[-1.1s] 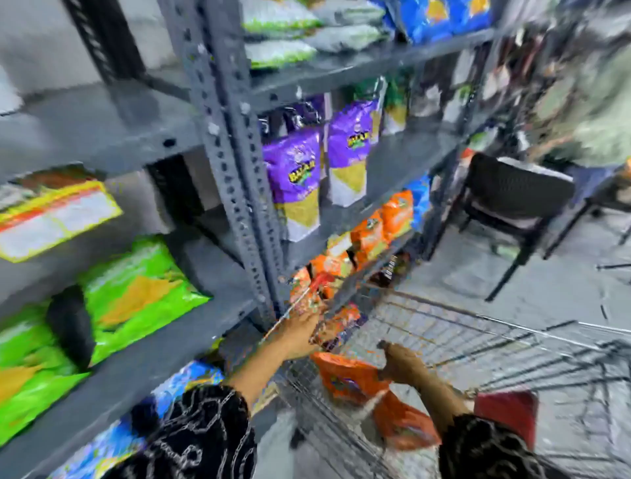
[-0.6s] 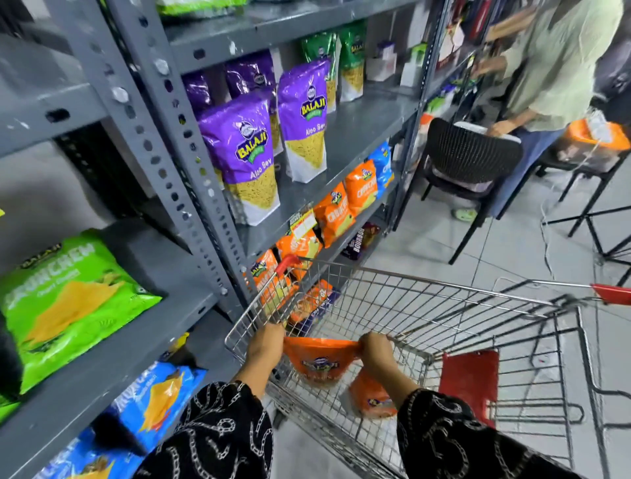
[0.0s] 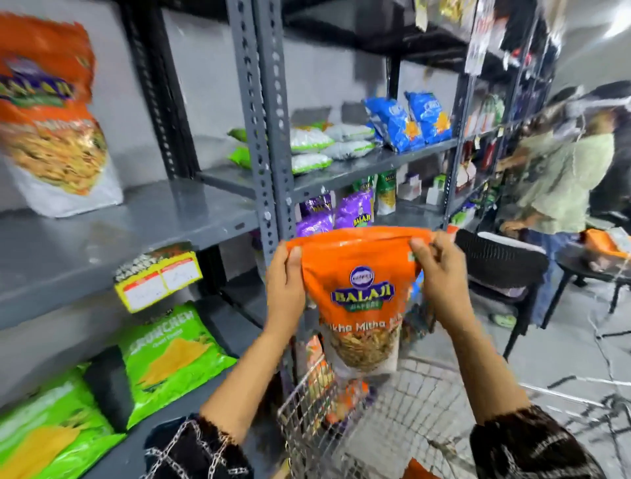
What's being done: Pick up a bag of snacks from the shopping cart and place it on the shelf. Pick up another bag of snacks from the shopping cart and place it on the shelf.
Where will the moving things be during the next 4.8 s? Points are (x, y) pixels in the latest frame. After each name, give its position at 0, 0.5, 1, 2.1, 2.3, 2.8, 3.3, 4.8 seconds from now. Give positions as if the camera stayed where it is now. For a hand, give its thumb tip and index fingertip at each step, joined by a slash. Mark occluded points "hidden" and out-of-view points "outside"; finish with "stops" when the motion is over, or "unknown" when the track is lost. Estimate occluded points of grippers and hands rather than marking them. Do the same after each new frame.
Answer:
orange Balaji Tikha Mitha Mix snack bag: (361, 299) (104, 118) outside outside stops
orange Balaji Tikha Mitha Mix snack bag: (419, 471) (419, 471) (419, 471) (419, 471) (419, 471) outside (416, 463) (140, 108)
left hand: (295, 249)/(310, 257) outside unknown
right hand: (411, 241)/(416, 258) outside outside (253, 219)/(275, 178) (346, 300)/(360, 267) outside/(455, 474) (454, 449)/(453, 452) outside/(186, 19)

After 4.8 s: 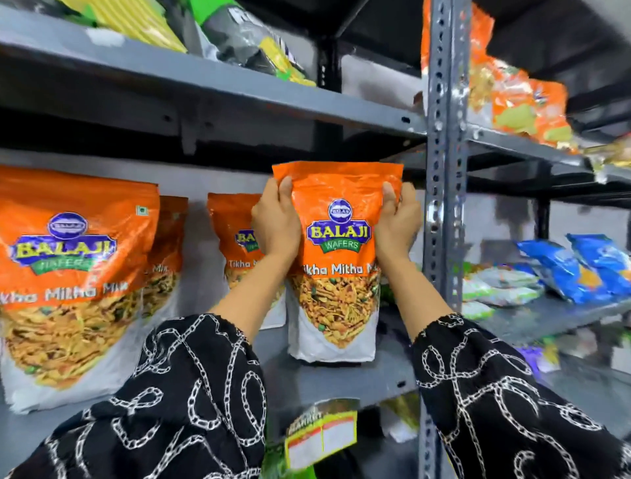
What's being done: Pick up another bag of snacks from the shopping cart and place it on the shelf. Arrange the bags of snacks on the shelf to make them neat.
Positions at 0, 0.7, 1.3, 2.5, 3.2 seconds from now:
orange Balaji Tikha Mitha Mix snack bag: (69, 288) (69, 288) (92, 278) (90, 285) (90, 285)
orange Balaji Tikha Mitha Mix snack bag: (336, 263) (340, 266) (340, 266) (330, 266) (262, 264)
left hand: (282, 177)/(288, 192) (187, 228)/(138, 194) (31, 322)/(53, 338) (257, 308)/(248, 298) (282, 336)/(235, 324)
right hand: (390, 182)/(390, 201) (274, 217)/(299, 195) (136, 315)/(157, 314) (313, 291)/(334, 285) (291, 293)/(302, 294)

